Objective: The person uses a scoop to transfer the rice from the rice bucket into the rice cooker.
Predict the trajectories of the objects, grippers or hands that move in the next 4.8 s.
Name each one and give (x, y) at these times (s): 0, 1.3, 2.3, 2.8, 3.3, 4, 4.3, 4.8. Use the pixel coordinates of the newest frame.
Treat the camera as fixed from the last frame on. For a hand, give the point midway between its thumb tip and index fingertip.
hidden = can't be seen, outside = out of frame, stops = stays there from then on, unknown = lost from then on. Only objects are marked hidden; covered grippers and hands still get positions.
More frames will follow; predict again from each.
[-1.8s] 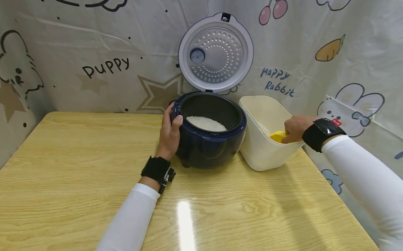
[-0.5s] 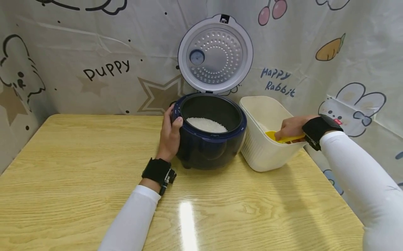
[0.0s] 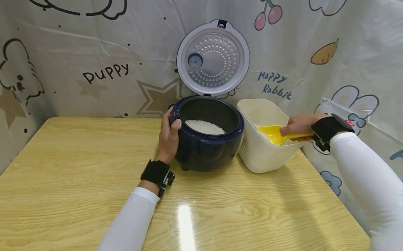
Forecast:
yellow plastic scoop: (277, 135) (287, 125) (248, 108) (230, 109) (224, 113) (224, 103) (229, 99) (249, 95)
right hand: (276, 140) (291, 132) (257, 115) (242, 116) (237, 120) (239, 114) (240, 112) (254, 109)

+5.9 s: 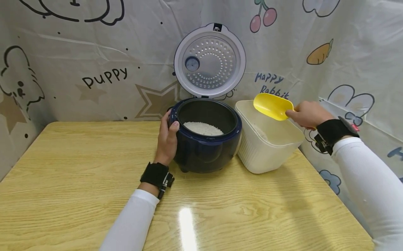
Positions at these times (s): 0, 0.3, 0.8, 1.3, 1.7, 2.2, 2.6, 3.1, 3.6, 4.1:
yellow plastic scoop: (277, 108) (280, 114) (274, 124) (275, 134) (274, 139) (275, 141) (272, 140) (270, 140) stops
right hand: (282, 120) (284, 123) (278, 129) (276, 135) (278, 138) (278, 143) (274, 146) (270, 144) (268, 145) (265, 145)

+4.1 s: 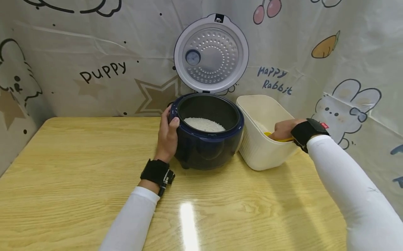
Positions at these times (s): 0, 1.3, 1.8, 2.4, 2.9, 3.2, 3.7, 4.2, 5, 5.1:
yellow plastic scoop: (270, 136) (269, 128) (271, 122) (277, 114) (264, 107) (251, 102) (235, 97) (225, 99) (224, 97) (226, 95)
right hand: (267, 142) (270, 133) (275, 127) (282, 122) (271, 115) (257, 112) (243, 111) (235, 111) stops

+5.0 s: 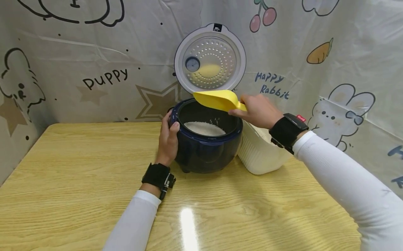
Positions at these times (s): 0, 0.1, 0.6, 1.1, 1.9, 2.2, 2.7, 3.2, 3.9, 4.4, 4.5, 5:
yellow plastic scoop: (223, 101) (225, 100) (249, 90) (265, 89) (273, 108) (266, 113) (260, 120) (260, 126) (261, 130) (264, 134) (265, 135) (271, 140)
right hand: (232, 113) (234, 112) (254, 102) (269, 103) (279, 117) (273, 120) (264, 126) (261, 131) (259, 136) (262, 139) (263, 140) (270, 144)

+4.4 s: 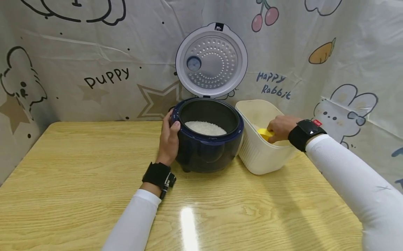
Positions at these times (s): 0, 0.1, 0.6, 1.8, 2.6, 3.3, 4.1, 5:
yellow plastic scoop: (265, 134) (266, 135) (272, 140) (271, 138) (273, 132) (277, 125) (266, 108) (240, 99)
right hand: (263, 139) (264, 140) (271, 144) (270, 142) (275, 136) (285, 130) (274, 116) (250, 109)

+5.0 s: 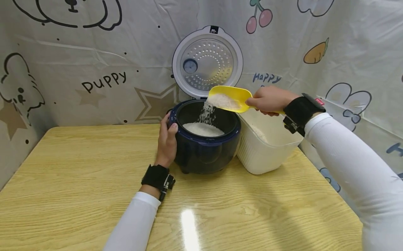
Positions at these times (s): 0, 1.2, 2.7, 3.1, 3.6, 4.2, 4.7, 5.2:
yellow plastic scoop: (236, 100) (240, 92) (264, 123) (261, 124) (255, 126) (254, 126) (254, 127) (261, 133)
right hand: (246, 109) (246, 104) (268, 126) (263, 128) (254, 130) (252, 130) (252, 132) (259, 138)

